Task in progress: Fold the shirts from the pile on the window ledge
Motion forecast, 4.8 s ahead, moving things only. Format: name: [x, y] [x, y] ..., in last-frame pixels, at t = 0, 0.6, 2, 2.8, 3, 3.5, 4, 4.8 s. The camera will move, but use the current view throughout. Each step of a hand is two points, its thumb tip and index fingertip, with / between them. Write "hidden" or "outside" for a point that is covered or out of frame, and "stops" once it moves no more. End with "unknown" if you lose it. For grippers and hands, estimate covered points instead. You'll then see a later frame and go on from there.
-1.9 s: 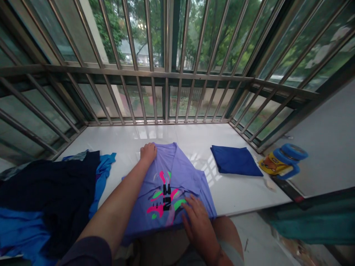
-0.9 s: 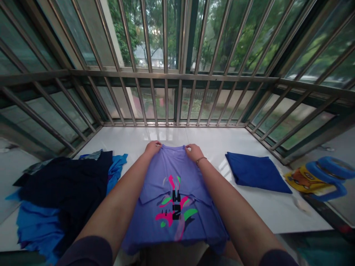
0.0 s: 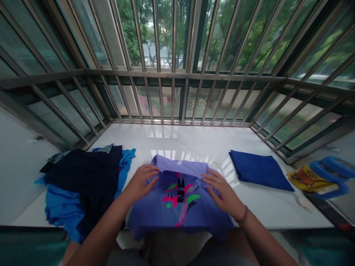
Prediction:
lavender printed T-shirt: [180, 195] [180, 199] [182, 190] [181, 187] [183, 183] [182, 180] [182, 187] [182, 186]
left hand: [157, 178]/[161, 175] [161, 166]/[163, 164] [162, 173]/[163, 163] [158, 151]/[157, 149] [157, 141]/[157, 140] [147, 179]/[153, 175] [151, 214]/[155, 194] [143, 191]/[142, 190]
right hand: [207, 186]/[199, 180] [202, 169]/[200, 164] [209, 162]/[211, 155] [201, 153]/[199, 149] [205, 143]/[202, 141] [214, 184]/[207, 179] [220, 204]/[216, 193] [227, 193]/[228, 197]

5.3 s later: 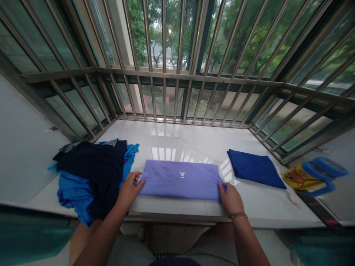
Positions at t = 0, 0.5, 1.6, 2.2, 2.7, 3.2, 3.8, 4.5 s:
lavender printed T-shirt: [181, 180] [191, 180] [180, 179] [187, 179] [241, 158] [254, 164] [255, 167] [255, 167]
dark navy T-shirt: [97, 168] [97, 168] [97, 168] [97, 168] [97, 168] [97, 168] [95, 164] [138, 205]
left hand: [144, 179]/[142, 175] [165, 191]/[166, 192] [157, 179]/[155, 179] [174, 187]/[170, 184] [174, 190]/[174, 190] [174, 190]/[175, 191] [112, 168]/[110, 168] [128, 217]/[128, 223]
right hand: [219, 183]/[221, 185] [218, 167]/[220, 165] [172, 199]/[174, 200] [200, 176]/[199, 175] [250, 152]/[247, 152] [246, 163]/[257, 158] [200, 200]/[202, 188] [191, 209]/[192, 189]

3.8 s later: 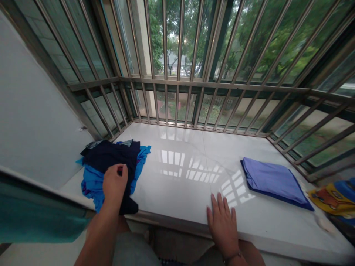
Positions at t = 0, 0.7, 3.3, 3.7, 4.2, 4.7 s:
dark navy T-shirt: [115, 161] [154, 200] [194, 246] [177, 185] [180, 184] [184, 195]
left hand: [127, 166]/[125, 166] [140, 213]/[140, 219] [132, 208]/[137, 204] [158, 165]/[153, 153] [165, 205]/[169, 192] [148, 207]/[148, 212]
right hand: [210, 209]/[212, 196] [199, 216]/[201, 196] [255, 229]/[249, 216] [212, 174]/[213, 165] [210, 210]/[204, 211] [224, 230]/[219, 232]

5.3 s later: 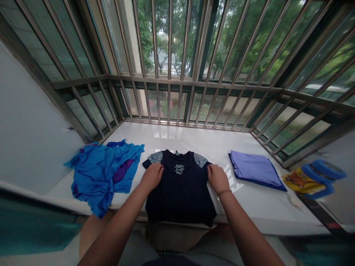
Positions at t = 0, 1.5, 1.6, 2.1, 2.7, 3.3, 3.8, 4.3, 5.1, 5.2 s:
dark navy T-shirt: [180, 186] [180, 188] [181, 185] [181, 183] [181, 185] [180, 186] [179, 187] [179, 188] [181, 202] [181, 203]
left hand: [161, 169]/[162, 170] [171, 158]/[167, 156] [172, 152]/[169, 151] [158, 164]/[162, 162] [151, 221]/[163, 205] [169, 157]/[164, 159] [160, 164]/[160, 157] [145, 212]/[157, 201] [139, 213]/[149, 212] [140, 209]/[147, 209]
right hand: [208, 169]/[207, 169] [194, 158]/[194, 157] [195, 152]/[194, 152] [206, 168]/[202, 166] [206, 229]/[200, 207] [194, 161]/[197, 164] [199, 167]/[201, 166] [217, 220]/[207, 205] [225, 221]/[220, 225] [222, 217]/[221, 224]

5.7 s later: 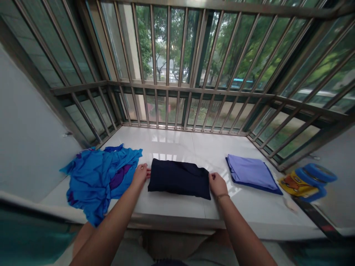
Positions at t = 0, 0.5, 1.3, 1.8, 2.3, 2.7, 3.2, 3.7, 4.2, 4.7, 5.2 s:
dark navy T-shirt: [179, 178] [179, 178] [184, 165] [184, 181] [186, 181] [178, 180] [175, 178] [177, 181] [177, 182] [173, 185] [174, 186]
left hand: [148, 162]/[151, 165] [167, 179]/[166, 166] [159, 169]/[163, 166] [158, 192]/[160, 182] [157, 188]/[158, 187] [163, 182]/[165, 185] [164, 183]/[163, 182] [165, 185]/[162, 185] [163, 186]/[159, 185] [180, 187]/[182, 177] [174, 195]/[171, 177]
right hand: [209, 173]/[209, 177] [195, 175]/[194, 168] [206, 172]/[201, 168] [210, 185]/[213, 183] [214, 179]/[215, 179] [187, 171]/[185, 168] [176, 181]/[177, 181] [182, 181]/[186, 183] [181, 180]/[180, 179] [180, 184]/[181, 181] [174, 192]/[174, 179]

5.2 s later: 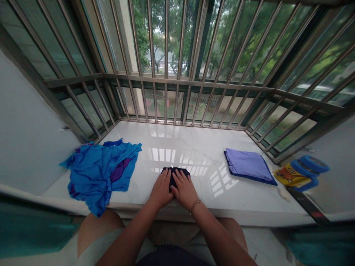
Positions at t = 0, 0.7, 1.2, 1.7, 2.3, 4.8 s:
dark navy T-shirt: [174, 180] [176, 183] [185, 196] [261, 153] [250, 164] [250, 164]
bright blue shirt: [95, 172] [95, 172] [95, 172] [95, 172] [95, 172] [193, 211]
left hand: [174, 187]/[171, 171] [164, 189]/[170, 177] [168, 185]/[170, 178] [169, 186]/[171, 178] [162, 182]/[166, 179] [183, 211]/[179, 182]
right hand: [174, 185]/[174, 172] [173, 196]/[170, 182] [189, 206]/[186, 200] [263, 151]/[268, 148] [235, 190]/[234, 179] [193, 190]/[185, 185]

